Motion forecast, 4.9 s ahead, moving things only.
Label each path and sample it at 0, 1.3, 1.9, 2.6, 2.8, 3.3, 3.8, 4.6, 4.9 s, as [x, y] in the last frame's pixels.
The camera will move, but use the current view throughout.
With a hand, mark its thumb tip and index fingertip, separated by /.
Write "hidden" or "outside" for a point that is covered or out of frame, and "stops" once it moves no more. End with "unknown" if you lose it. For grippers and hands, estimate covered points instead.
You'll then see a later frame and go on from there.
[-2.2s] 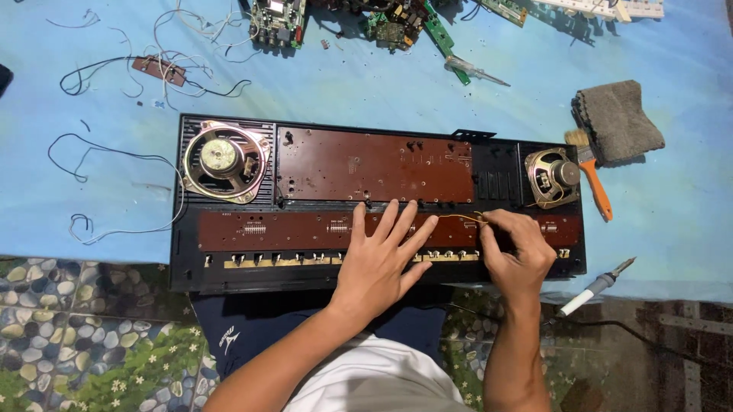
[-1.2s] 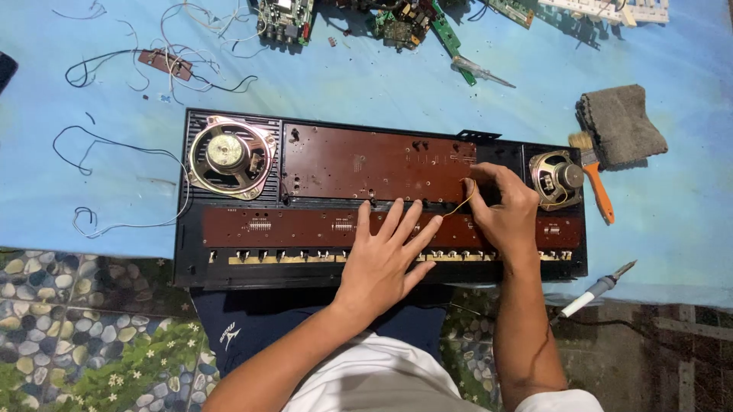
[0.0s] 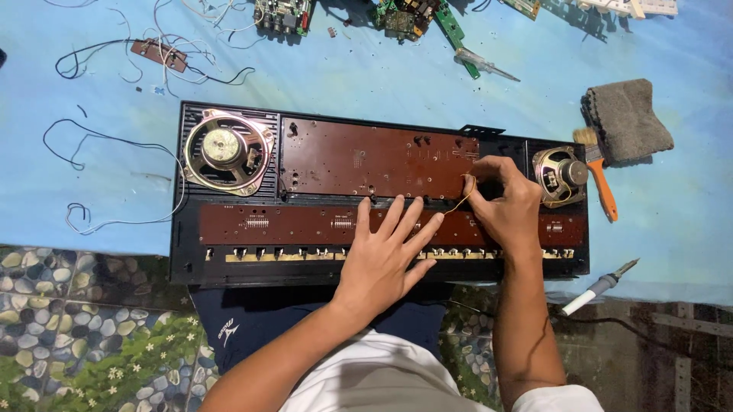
short yellow wire: [462, 203] [462, 198] [465, 196] [464, 187] [462, 185] [461, 188] [461, 188] [468, 192] [469, 227]
left hand: [432, 260]/[439, 215] [434, 260]/[439, 215] [434, 260]/[439, 215] [434, 260]/[438, 215] [433, 261]/[440, 215] [434, 261]/[439, 215] [434, 261]/[439, 215] [435, 260]/[441, 214] [409, 225]/[405, 186]
right hand: [469, 174]/[477, 167] [467, 180]/[478, 168] [465, 176]/[479, 169] [464, 161]/[478, 161] [461, 158]/[478, 157] [460, 158]/[479, 158] [458, 162]/[469, 159] [459, 168]/[460, 167] [455, 198]/[461, 193]

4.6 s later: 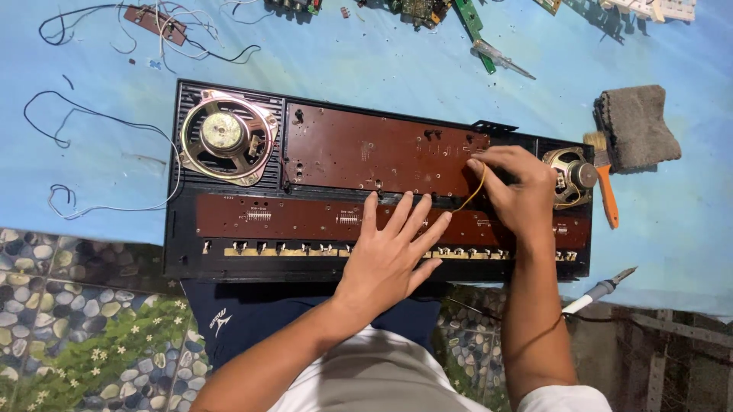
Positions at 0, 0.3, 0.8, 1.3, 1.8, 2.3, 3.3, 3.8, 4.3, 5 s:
short yellow wire: [479, 188] [479, 225] [468, 242] [481, 201] [478, 180] [479, 180] [498, 199] [486, 199] [485, 193] [545, 207]
left hand: [440, 257]/[451, 210] [419, 220]/[418, 179] [445, 211]/[450, 209] [436, 205]/[443, 186] [441, 238]/[454, 208] [442, 237]/[439, 197] [442, 238]/[439, 197] [439, 237]/[439, 212] [439, 237]/[444, 212] [437, 242]/[436, 214]
right hand: [472, 162]/[473, 160] [466, 193]/[474, 188] [452, 210]/[460, 210] [480, 177]/[479, 176] [478, 163]/[480, 164] [482, 162]/[481, 161] [480, 174]/[479, 175] [475, 173]/[474, 176] [480, 168]/[479, 170] [536, 184]/[540, 177]

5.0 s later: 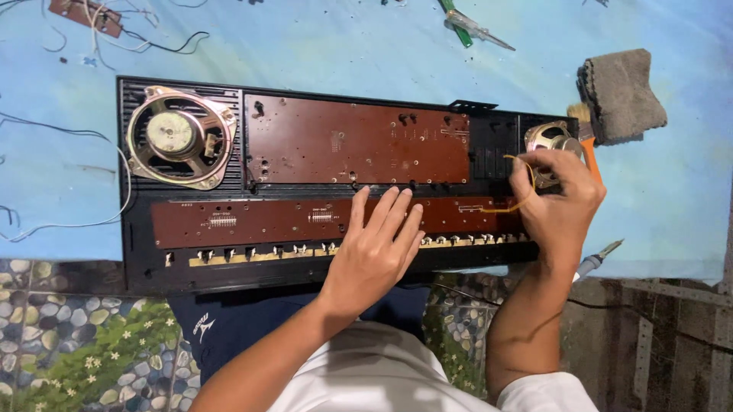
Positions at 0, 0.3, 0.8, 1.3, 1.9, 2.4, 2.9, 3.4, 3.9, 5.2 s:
short yellow wire: [531, 189] [548, 226] [510, 238] [506, 232] [507, 238] [516, 238] [501, 221] [508, 179] [489, 193] hidden
left hand: [418, 234]/[415, 204] [422, 230]/[419, 206] [422, 227]/[421, 202] [423, 227]/[421, 200] [470, 234]/[483, 193] [471, 238]/[478, 195] stops
right hand: [522, 165]/[526, 157] [527, 198]/[530, 201] [486, 202]/[490, 203] [487, 199]/[494, 201] [487, 203]/[487, 204] [486, 206]/[485, 202] [497, 253]/[502, 254] [511, 128]/[522, 117] [474, 136]/[471, 134] [470, 142]/[466, 143]

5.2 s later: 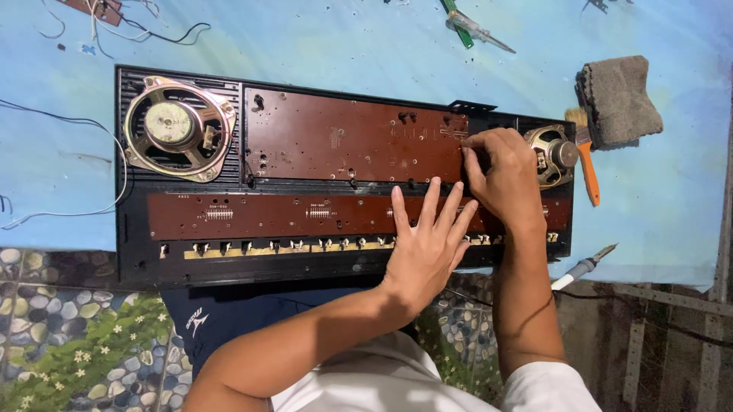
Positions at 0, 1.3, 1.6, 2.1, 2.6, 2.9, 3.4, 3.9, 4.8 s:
long black and white wire: [99, 125] [99, 125] [99, 125] [99, 125] [99, 125] [99, 125] [99, 125] outside outside
left hand: [467, 239]/[474, 199] [465, 239]/[473, 200] [465, 236]/[471, 199] [465, 236]/[467, 201] [432, 274]/[442, 247] [403, 324]/[410, 302] [205, 251]/[211, 240] [12, 262]/outside [8, 248]/outside
right hand: [470, 146]/[466, 147] [469, 150]/[468, 149] [468, 153]/[469, 150] [518, 145]/[501, 132] [578, 182]/[581, 163] [592, 196]/[597, 181] [427, 144]/[420, 129] [78, 159]/[49, 143] outside

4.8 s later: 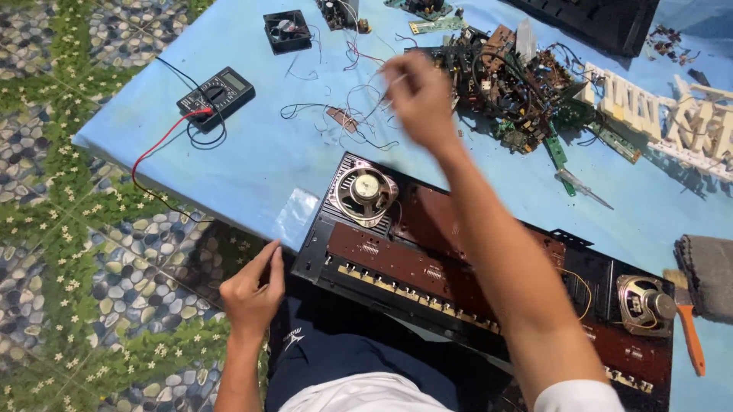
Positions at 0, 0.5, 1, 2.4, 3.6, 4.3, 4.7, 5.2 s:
thin black wire: [322, 105] [322, 105] [322, 105] [392, 33] [469, 182] [489, 186] [469, 247] [444, 323]
left hand: [273, 254]/[273, 242] [270, 255]/[270, 243] [270, 256]/[269, 244] [391, 90]/[381, 68] [533, 147]/[548, 137] [540, 211]/[550, 176] [439, 232]/[458, 220] [389, 324]/[416, 308]
right hand: [388, 75]/[382, 74] [479, 107]/[498, 89] [311, 128]/[307, 101] [455, 6]/outside [530, 149]/[537, 146] [535, 212]/[551, 192] [556, 265]/[553, 261] [589, 333]/[590, 326]

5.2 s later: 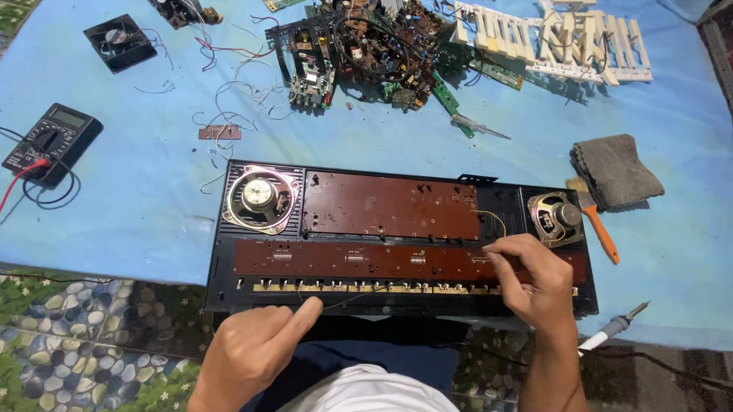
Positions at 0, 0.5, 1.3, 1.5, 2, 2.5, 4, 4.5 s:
thin black wire: [384, 288] [413, 292] [469, 333] [457, 343] [436, 340] [445, 337] [477, 346] [497, 329]
left hand: [298, 321]/[314, 297] [295, 331]/[313, 306] [436, 373]/[457, 358] [440, 375]/[458, 361] [404, 323]/[388, 291] [430, 405]/[432, 397] [430, 366]/[415, 375] [440, 363]/[432, 383]
right hand: [494, 255]/[491, 248] [547, 269]/[545, 263] [481, 323]/[457, 303] [459, 348]/[452, 326] [474, 356]/[467, 356] [497, 343]/[492, 342] [546, 343]/[542, 326] [577, 301]/[588, 292]

